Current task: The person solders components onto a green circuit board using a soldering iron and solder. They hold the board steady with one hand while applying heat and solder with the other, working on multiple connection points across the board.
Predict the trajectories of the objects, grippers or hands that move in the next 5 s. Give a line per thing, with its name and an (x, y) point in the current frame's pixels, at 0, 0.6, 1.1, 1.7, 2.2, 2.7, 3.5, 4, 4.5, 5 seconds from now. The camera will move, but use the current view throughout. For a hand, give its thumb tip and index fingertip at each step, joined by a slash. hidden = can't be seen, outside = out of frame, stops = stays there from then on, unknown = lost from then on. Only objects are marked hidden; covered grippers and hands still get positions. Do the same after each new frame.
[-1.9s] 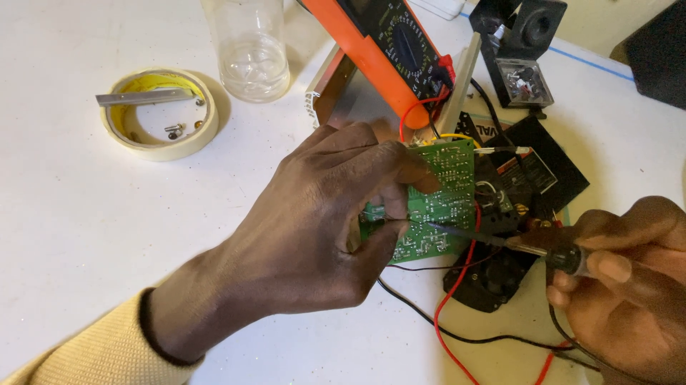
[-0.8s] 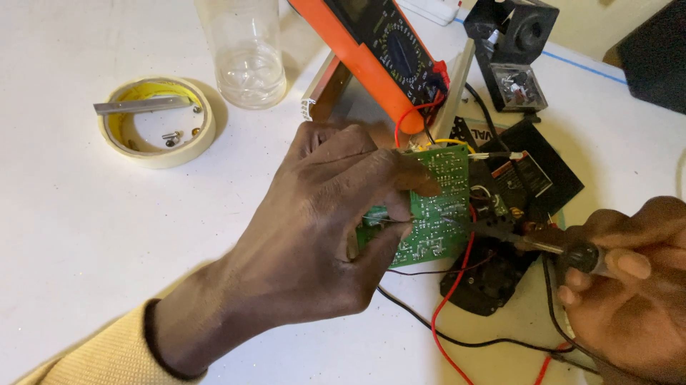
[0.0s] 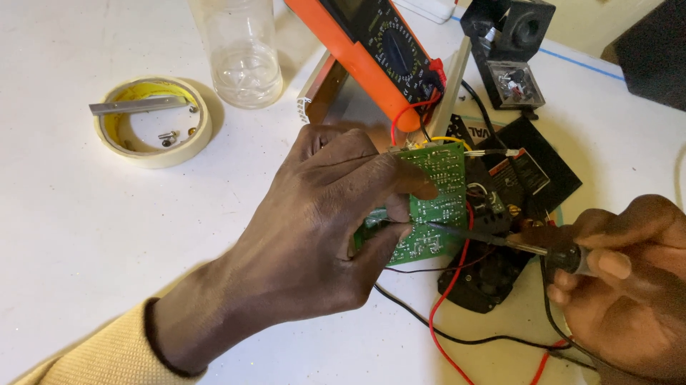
soldering iron: (558, 255) (558, 255) (559, 255) (587, 249) (573, 256) (566, 256) (570, 255) (566, 258) stops
left hand: (391, 212)/(426, 197) (390, 216)/(425, 198) (389, 221)/(421, 200) (396, 217)/(432, 198) (415, 207)/(434, 200) (419, 210)/(436, 199) (401, 218)/(425, 209) (405, 218)/(416, 218) (401, 213)/(426, 209) (404, 215)/(423, 211)
right hand: (601, 256)/(599, 246) (603, 261)/(603, 247) (606, 263)/(609, 246) (636, 255)/(631, 246) (622, 259)/(622, 248) (609, 261)/(612, 248) (617, 263)/(620, 252) (611, 262)/(614, 250) (609, 268)/(617, 250) (607, 265)/(609, 252)

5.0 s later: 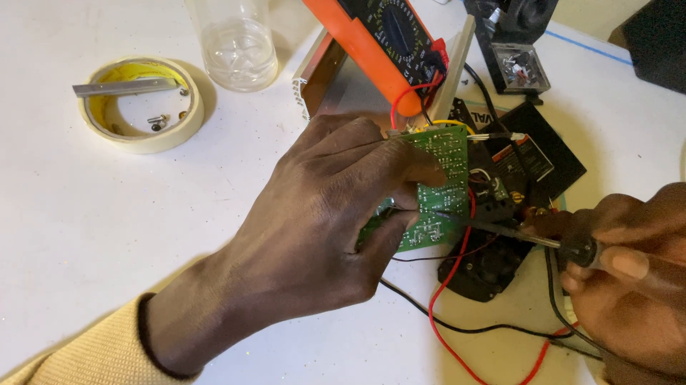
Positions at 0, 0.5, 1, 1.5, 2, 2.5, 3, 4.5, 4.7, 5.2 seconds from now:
soldering iron: (572, 248) (578, 245) (574, 246) (594, 239) outside (622, 226) (579, 254) (573, 252) (573, 254) (606, 234)
left hand: (404, 201)/(425, 196) (402, 203)/(432, 188) (403, 199)/(432, 192) (406, 204)/(420, 200) (417, 201)/(436, 196) (407, 204)/(426, 204) (423, 204)/(444, 190) (409, 213)/(435, 180) (407, 210)/(434, 190) (411, 200)/(445, 181)
right hand: (615, 253)/(617, 239) (624, 249)/(625, 237) (633, 254)/(622, 239) (675, 241)/(639, 233) (669, 255)/outside (663, 243)/(632, 246) (627, 248)/(624, 247) (598, 252)/(613, 260) (603, 256)/(624, 246) (656, 239)/(634, 228)

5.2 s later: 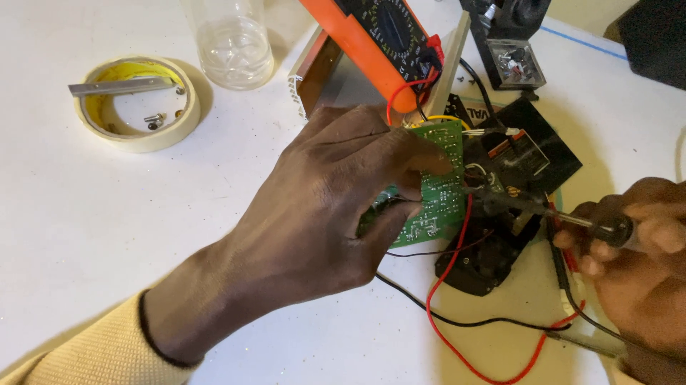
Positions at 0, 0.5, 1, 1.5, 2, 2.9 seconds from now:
soldering iron: (605, 228) (583, 233) (579, 234) stops
left hand: (410, 194)/(443, 174) (427, 198)/(447, 172) (428, 197)/(446, 170) (431, 198)/(448, 171) (434, 201)/(446, 171) (425, 196)/(444, 169)
right hand: (653, 231)/(632, 221) (612, 246)/(617, 222) (609, 251)/(609, 217) (604, 243)/(612, 216) (601, 242)/(608, 219) (609, 248)/(616, 219)

